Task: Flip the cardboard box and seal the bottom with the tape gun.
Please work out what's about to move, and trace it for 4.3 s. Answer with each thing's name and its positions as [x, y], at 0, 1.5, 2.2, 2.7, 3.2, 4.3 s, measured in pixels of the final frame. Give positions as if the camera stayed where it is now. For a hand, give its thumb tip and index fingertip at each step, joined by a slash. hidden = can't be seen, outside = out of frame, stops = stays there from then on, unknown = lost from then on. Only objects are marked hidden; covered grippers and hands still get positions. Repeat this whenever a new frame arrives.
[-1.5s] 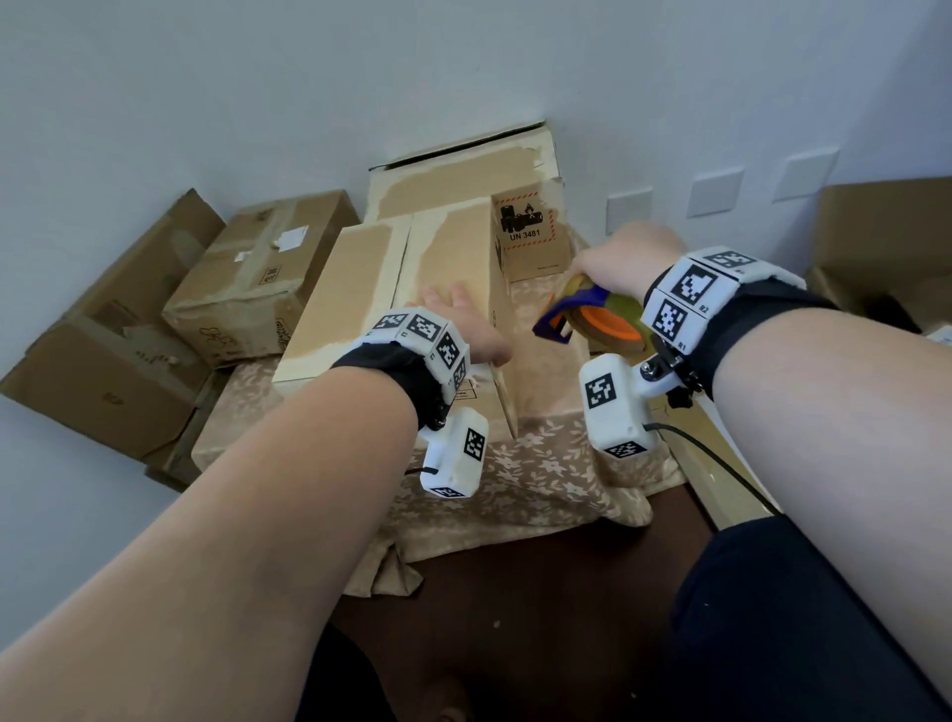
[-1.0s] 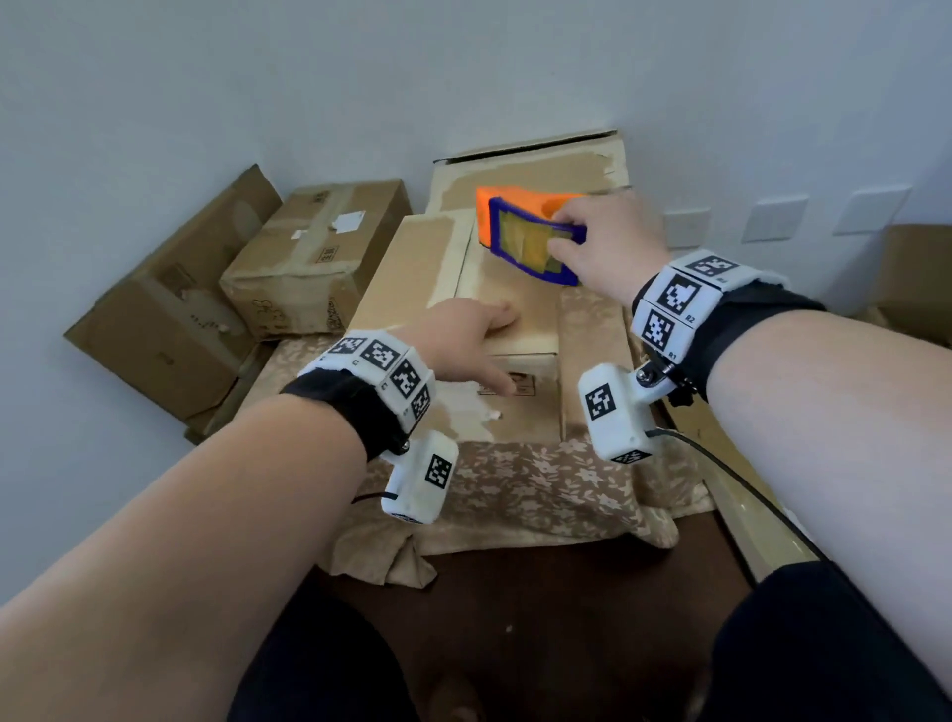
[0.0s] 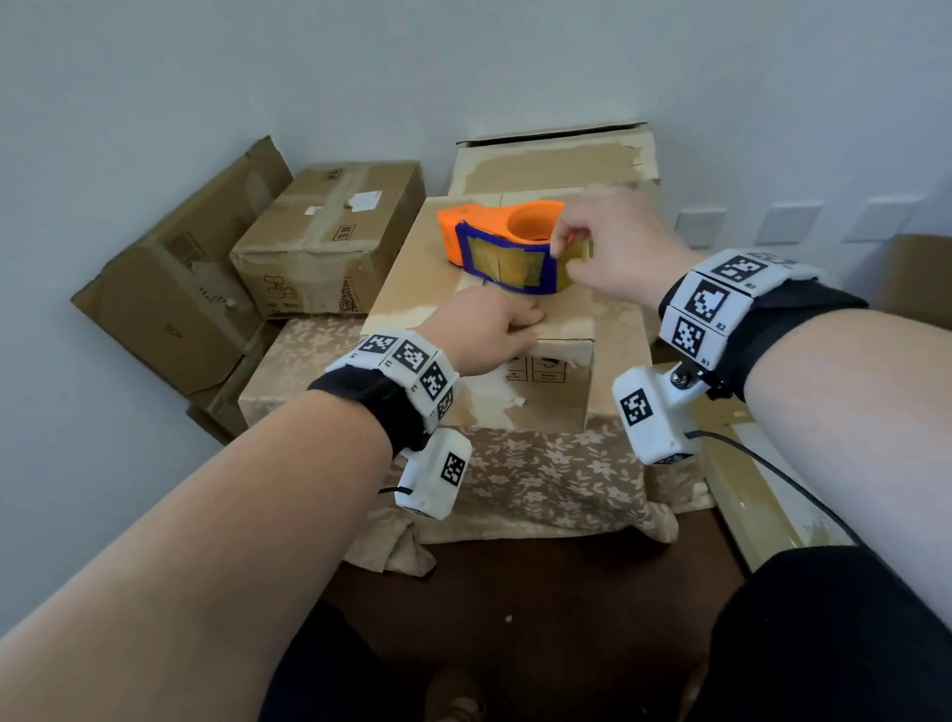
left hand: [533, 331]/[541, 310] [536, 337]/[549, 309] [350, 319]/[383, 299] [378, 354]/[395, 297] [383, 343]/[396, 295] [402, 350]/[402, 294]
right hand: [572, 263]/[551, 257] [560, 339]/[541, 310] [437, 358]/[476, 329] [427, 340]/[458, 323] [421, 338]/[464, 322] [427, 343]/[459, 312]

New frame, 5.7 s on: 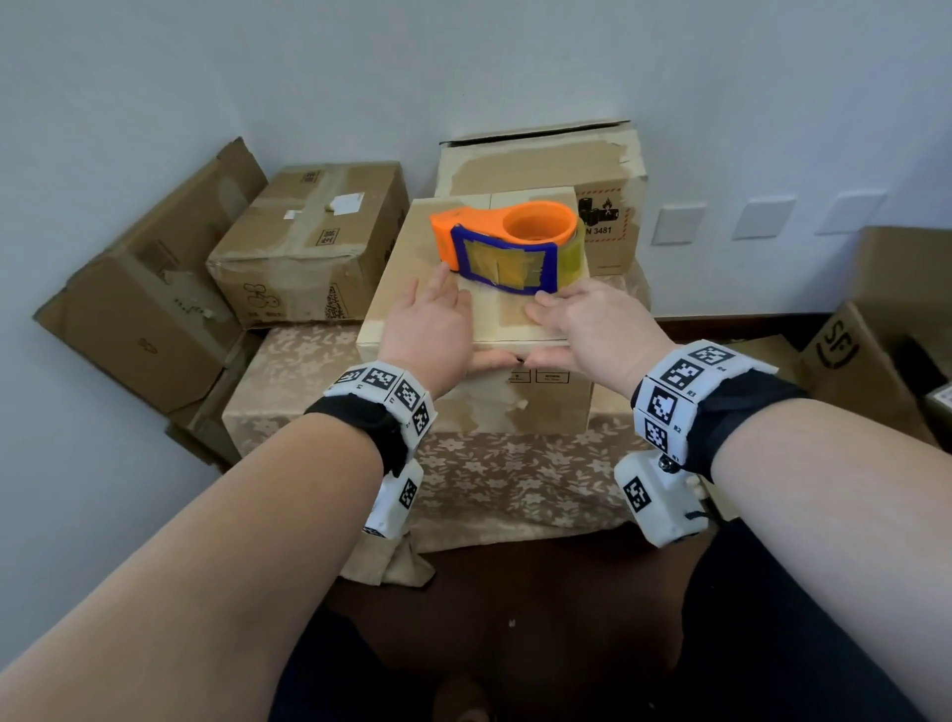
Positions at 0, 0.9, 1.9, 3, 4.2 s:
left hand: [515, 356]/[456, 295] [559, 356]/[472, 303] [500, 349]/[484, 292] [376, 342]/[387, 303] [395, 358]/[366, 325]
right hand: [525, 363]/[533, 314] [563, 353]/[576, 310] [543, 345]/[581, 311] [487, 339]/[469, 306] [486, 340]/[468, 306]

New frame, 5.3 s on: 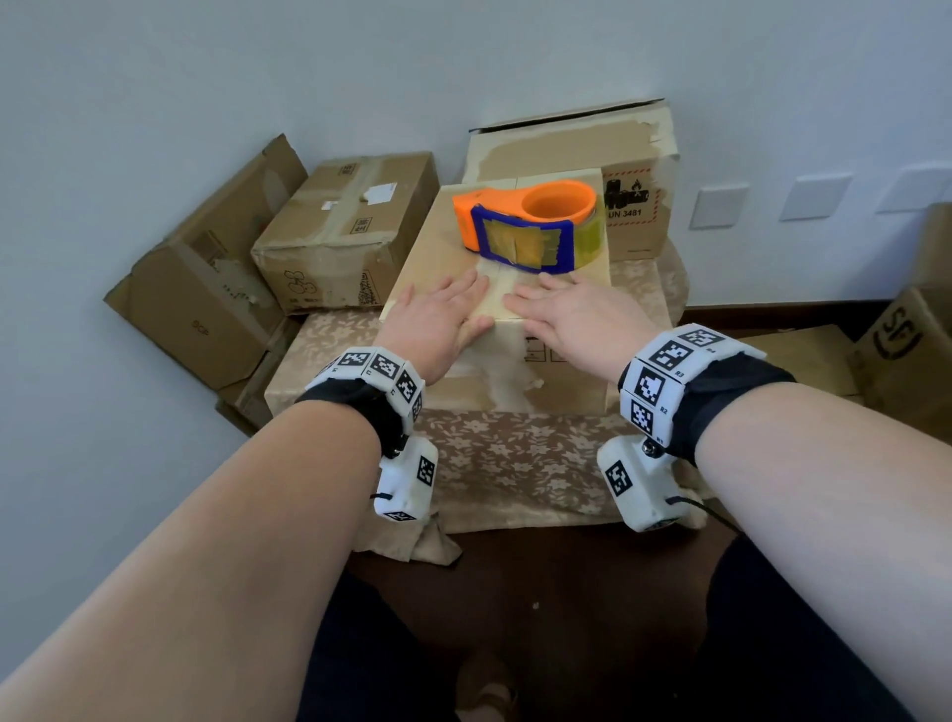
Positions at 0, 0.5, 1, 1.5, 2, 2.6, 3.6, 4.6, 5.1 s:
orange and blue tape gun: [528, 225] [528, 225] [528, 225] [528, 225] [519, 223] [529, 242] [631, 298] [636, 342] [636, 342]
taped cardboard box with pale seam: [503, 305] [503, 305] [503, 305] [503, 305] [503, 305] [503, 305] [503, 305] [487, 278] [380, 165]
left hand: [488, 316]/[483, 275] [488, 314]/[480, 271] [491, 315]/[482, 272] [493, 340]/[489, 270] [433, 343]/[427, 295] [437, 329]/[399, 330] [488, 292]/[449, 263] [385, 266]/[382, 277] [236, 167]/[240, 177]
right hand: [522, 316]/[503, 297] [593, 321]/[631, 321] [586, 327]/[634, 348] [566, 329]/[641, 335] [559, 258]/[561, 231] [551, 259]/[571, 247] [636, 325]/[644, 316] [525, 289]/[563, 285] [431, 182]/[490, 148]

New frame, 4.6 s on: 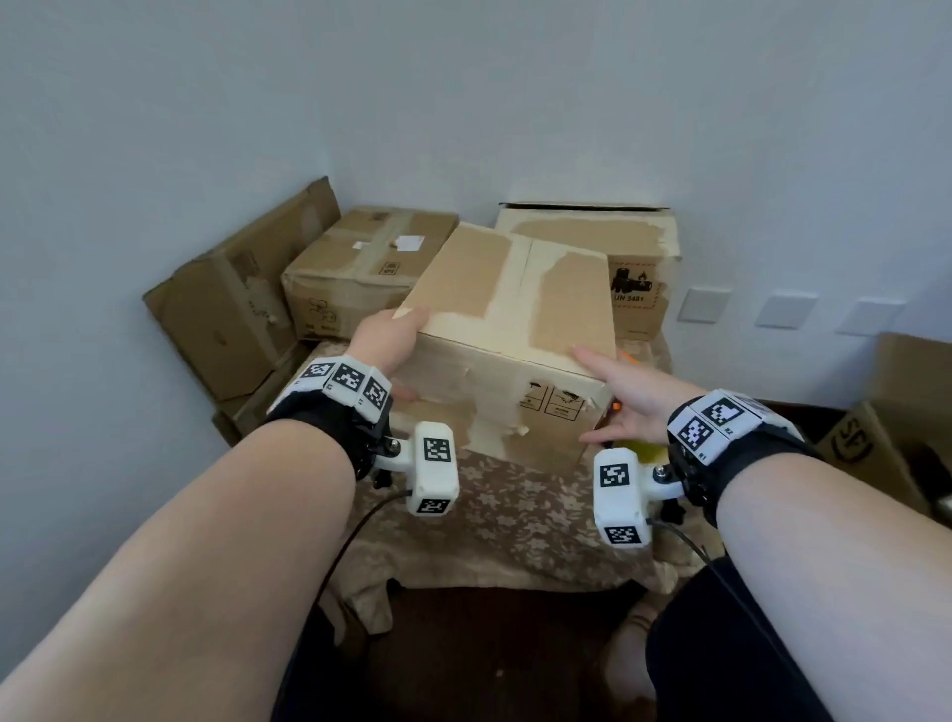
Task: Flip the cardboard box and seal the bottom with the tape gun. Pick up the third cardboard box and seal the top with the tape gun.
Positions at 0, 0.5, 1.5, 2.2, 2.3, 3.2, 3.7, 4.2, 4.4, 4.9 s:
taped cardboard box with pale seam: [509, 335] [439, 225] [350, 208] [348, 199] stops
PICO cardboard box with loose flaps: [602, 246] [602, 246] [602, 246] [602, 246] [602, 246] [583, 255] [583, 256] [557, 257] [546, 261] [523, 288]
left hand: [425, 310]/[416, 319] [324, 208]/[318, 214] [331, 228]/[259, 193] [345, 264]/[300, 249] [343, 263]/[301, 253] [500, 244]/[474, 242] [513, 247]/[497, 250] [479, 236]/[453, 240] [458, 250]/[433, 255] [426, 249]/[401, 266]
right hand: [553, 350]/[576, 352] [496, 250]/[536, 228] [394, 236]/[423, 193] [390, 250]/[416, 219] [390, 250]/[415, 222] [647, 262]/[686, 249] [637, 243]/[678, 250] [627, 221]/[663, 227] [626, 212]/[663, 213] [617, 217]/[648, 225]

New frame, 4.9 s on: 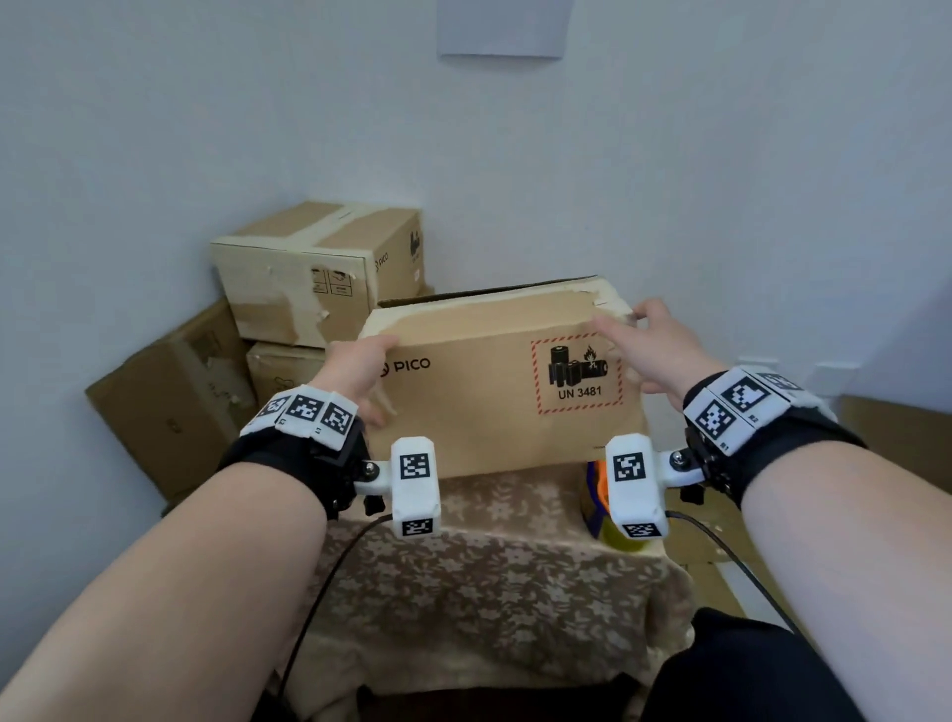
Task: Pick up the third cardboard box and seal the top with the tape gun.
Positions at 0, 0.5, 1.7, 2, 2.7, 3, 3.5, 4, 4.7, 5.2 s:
orange and blue tape gun: [602, 509] [602, 509] [624, 488] [627, 488] [685, 435] [677, 338] [561, 340] [546, 396] [519, 415] [519, 415]
PICO cardboard box with loose flaps: [501, 380] [492, 409] [479, 413] [477, 413] [477, 422] [477, 430] [503, 454] [511, 462] [499, 471] [478, 462]
left hand: [401, 339]/[375, 352] [437, 408]/[400, 359] [608, 432]/[606, 374] [609, 429]/[604, 375] [593, 452]/[591, 401] [439, 399]/[420, 363] [410, 425]/[379, 438] [474, 455]/[445, 391] [475, 512]/[442, 417] [433, 486]/[394, 413]
right hand: [593, 311]/[622, 315] [595, 408]/[609, 376] [618, 519]/[623, 510] [625, 516]/[617, 504] [697, 423]/[694, 432] [673, 337]/[675, 338] [576, 336]/[575, 328] [552, 406]/[552, 383] [553, 441]/[601, 371] [528, 414]/[569, 364]

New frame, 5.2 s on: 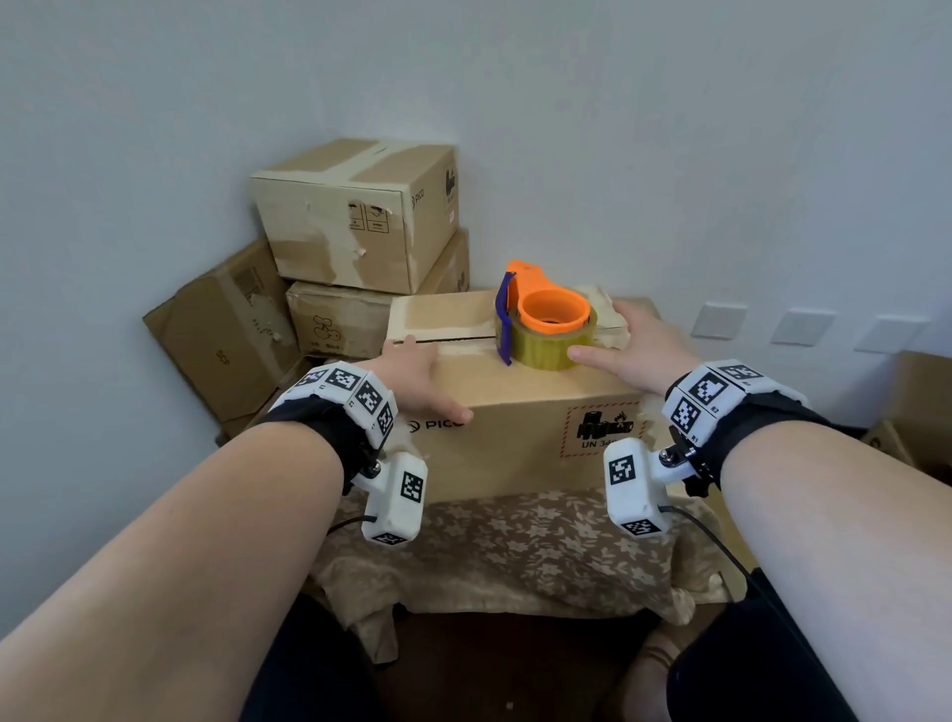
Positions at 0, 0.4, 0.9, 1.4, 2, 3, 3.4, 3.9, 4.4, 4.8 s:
orange and blue tape gun: [544, 317] [544, 317] [487, 270] [485, 265] [383, 251] [407, 253] [426, 249] [435, 248] [440, 249] [435, 241]
PICO cardboard box with loose flaps: [513, 399] [507, 386] [501, 381] [497, 385] [485, 396] stops
left hand: [469, 417]/[430, 348] [469, 405]/[436, 326] [466, 404]/[435, 326] [464, 403]/[436, 326] [409, 409]/[405, 323] [377, 298]/[390, 309] [395, 296]/[403, 304] [396, 305]/[413, 310] stops
right hand: [566, 350]/[611, 302] [547, 342]/[590, 292] [492, 334]/[530, 312] [504, 296]/[515, 284] [453, 221]/[462, 254] [480, 297]/[468, 279] [485, 311]/[473, 285] [491, 315]/[470, 282] stops

